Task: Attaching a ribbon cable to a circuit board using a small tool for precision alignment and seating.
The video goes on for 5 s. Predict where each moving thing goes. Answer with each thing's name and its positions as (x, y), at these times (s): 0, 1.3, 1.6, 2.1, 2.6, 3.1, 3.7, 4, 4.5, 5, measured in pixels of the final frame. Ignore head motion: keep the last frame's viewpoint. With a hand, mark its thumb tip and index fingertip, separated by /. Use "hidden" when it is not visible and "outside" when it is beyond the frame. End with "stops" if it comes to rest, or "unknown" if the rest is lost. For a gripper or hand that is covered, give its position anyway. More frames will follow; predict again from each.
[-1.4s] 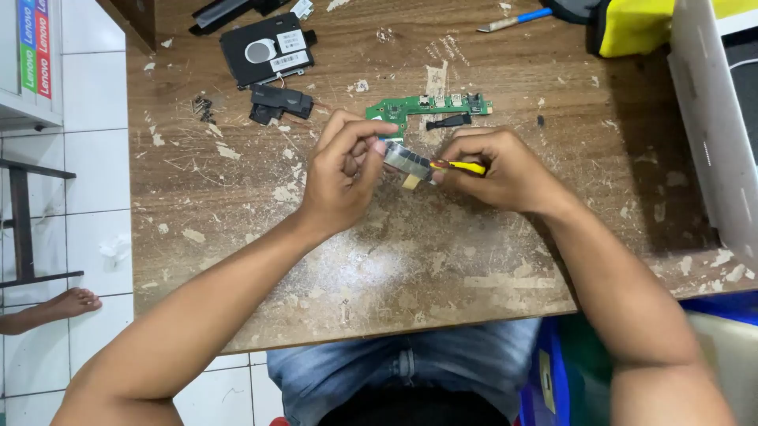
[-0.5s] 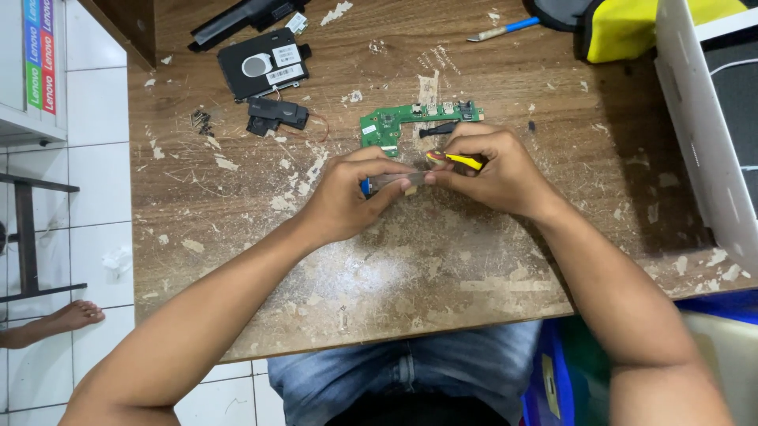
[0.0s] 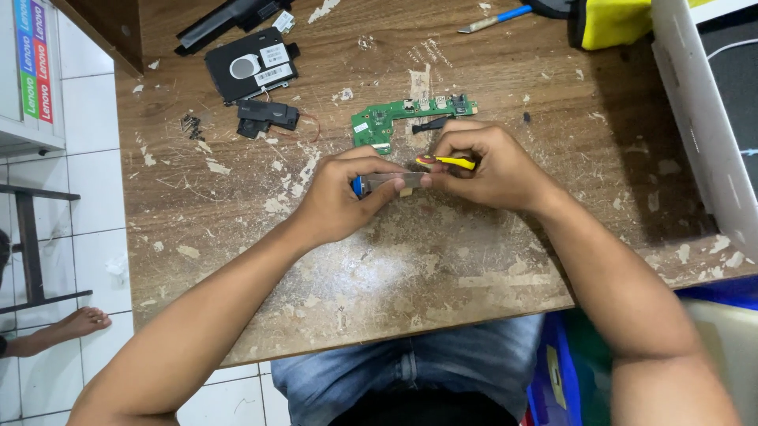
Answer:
flat ribbon cable with blue end: (391, 180) (395, 185) (392, 184) (391, 181) (397, 192) (391, 197) (390, 197) (389, 195) (383, 190) (379, 187)
left hand: (402, 182)/(410, 172) (408, 194)/(409, 183) (406, 191)/(408, 180) (404, 184)/(402, 174) (399, 205)/(406, 189) (390, 212)/(406, 197) (390, 212)/(406, 197) (387, 207)/(405, 192) (381, 197)/(405, 177) (381, 196)/(408, 172)
right hand: (425, 180)/(432, 174) (426, 177)/(434, 173) (429, 177)/(426, 173) (429, 188)/(434, 186) (424, 190)/(427, 186) (417, 196)/(422, 191) (428, 193)/(426, 190) (427, 183)/(425, 186) (426, 187)/(430, 180) (422, 171)/(439, 175)

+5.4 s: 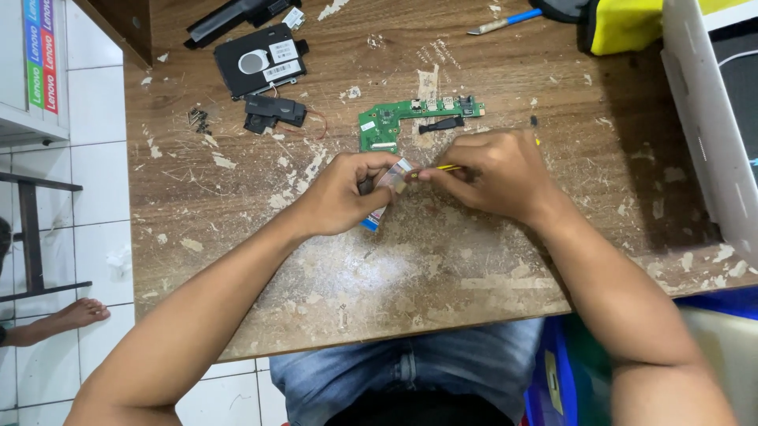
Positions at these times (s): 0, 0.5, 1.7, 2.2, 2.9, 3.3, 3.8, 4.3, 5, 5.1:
left hand: (387, 197)/(413, 176) (385, 197)/(412, 178) (385, 199)/(418, 182) (387, 197)/(417, 180) (386, 198)/(419, 178) (386, 198)/(418, 178) (392, 188)/(416, 181) (375, 186)/(408, 185) (382, 172)/(410, 180) (389, 172)/(411, 181)
right hand: (424, 171)/(439, 175) (428, 167)/(446, 171) (422, 161)/(438, 169) (425, 166)/(440, 172) (426, 165)/(441, 173) (422, 169)/(435, 178) (430, 154)/(438, 164) (433, 160)/(434, 167) stops

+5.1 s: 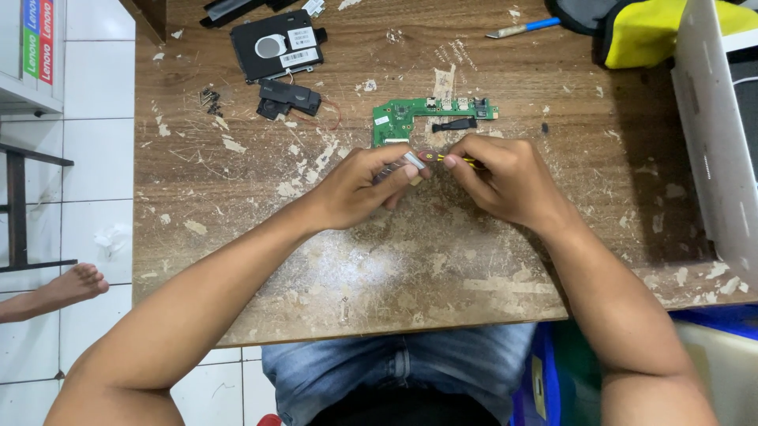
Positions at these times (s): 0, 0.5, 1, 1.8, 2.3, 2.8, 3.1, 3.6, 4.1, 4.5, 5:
small yellow-handled tool: (464, 160) (465, 161) (464, 161) (462, 168) (454, 173) (459, 162) (455, 175) (457, 169) stops
left hand: (405, 166)/(426, 177) (408, 173)/(426, 178) (405, 173)/(422, 185) (404, 181)/(427, 183) stops
right hand: (448, 157)/(449, 164) (448, 156)/(449, 165) (448, 157)/(448, 167) (440, 164)/(443, 173) (431, 170)/(435, 178) (436, 159)/(438, 165) (429, 169)/(431, 177) (435, 165)/(436, 172) (434, 165)/(436, 171) (434, 165)/(436, 171) (441, 166)/(440, 172)

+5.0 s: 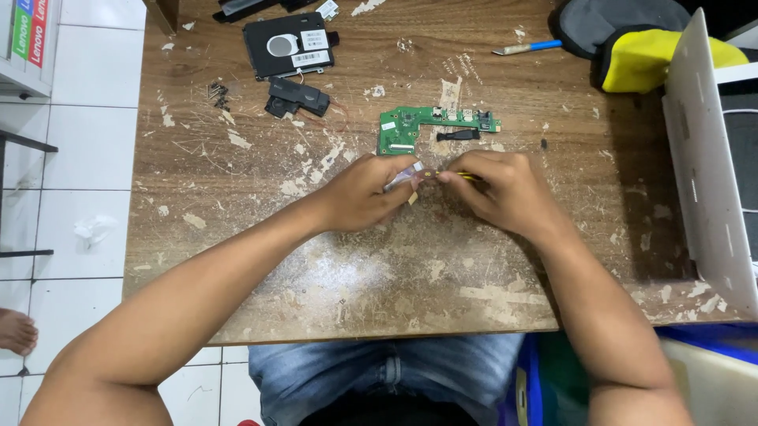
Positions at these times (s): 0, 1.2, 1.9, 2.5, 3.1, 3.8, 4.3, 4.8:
left hand: (412, 186)/(427, 187) (412, 189)/(428, 195) (412, 193)/(436, 183) (410, 191)/(436, 177) (413, 189)/(439, 180) (412, 193)/(420, 200) (413, 192)/(419, 200) (410, 193)/(420, 191)

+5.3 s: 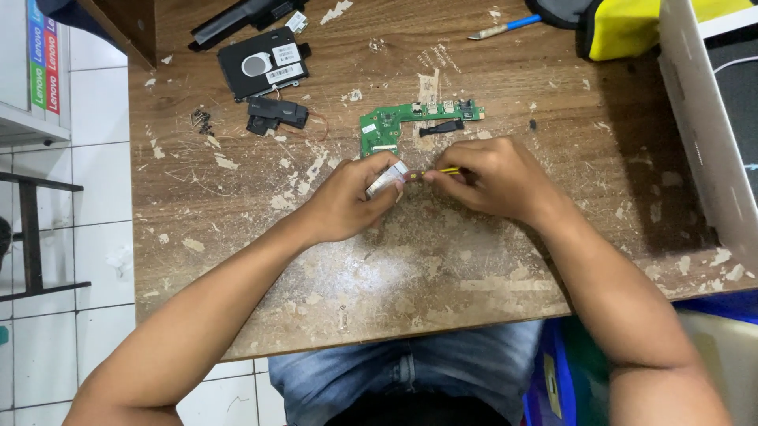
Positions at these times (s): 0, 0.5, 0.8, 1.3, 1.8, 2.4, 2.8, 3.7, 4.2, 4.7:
left hand: (395, 190)/(407, 187) (396, 190)/(407, 185) (397, 189)/(407, 185) (392, 191)/(406, 185) (392, 187)/(406, 181) (393, 187)/(412, 179) (399, 187)/(420, 174) (396, 190)/(408, 180) (397, 191)/(409, 184) (395, 187)/(413, 174)
right hand: (431, 175)/(437, 179) (437, 166)/(443, 171) (433, 172)/(440, 177) (430, 175)/(436, 179) (432, 174)/(438, 178) (432, 170)/(440, 172) (426, 177)/(432, 182) (436, 160)/(446, 168) stops

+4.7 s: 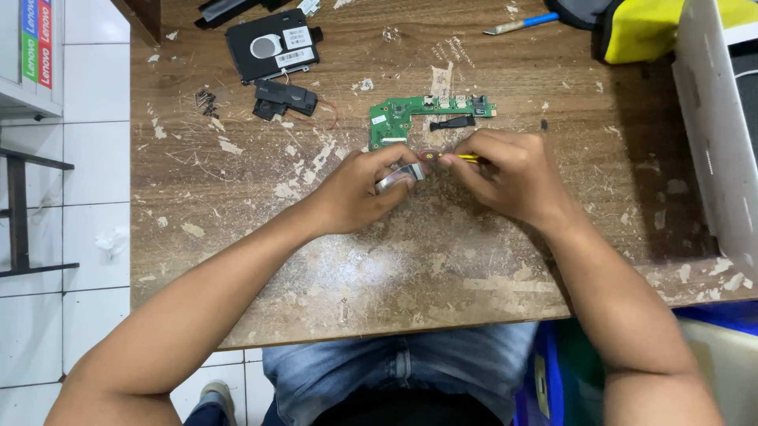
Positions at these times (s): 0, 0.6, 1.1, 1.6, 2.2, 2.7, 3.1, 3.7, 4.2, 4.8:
small yellow-handled tool: (467, 157) (451, 171) (453, 164) (456, 160) (467, 155) stops
left hand: (405, 181)/(423, 169) (402, 189)/(421, 177) (403, 186)/(417, 173) (410, 186)/(413, 185) (408, 176)/(421, 180) (407, 177)/(423, 179) (408, 178)/(427, 173) (406, 180)/(426, 175) (405, 176)/(427, 172) (404, 174)/(427, 152)
right hand: (444, 154)/(452, 164) (433, 172)/(442, 177) (431, 167)/(441, 170) (435, 161)/(444, 169) (445, 154)/(451, 163) (445, 151)/(452, 158) (447, 148)/(454, 158) (453, 147)/(459, 158) (445, 145)/(453, 158) (442, 149)/(450, 156)

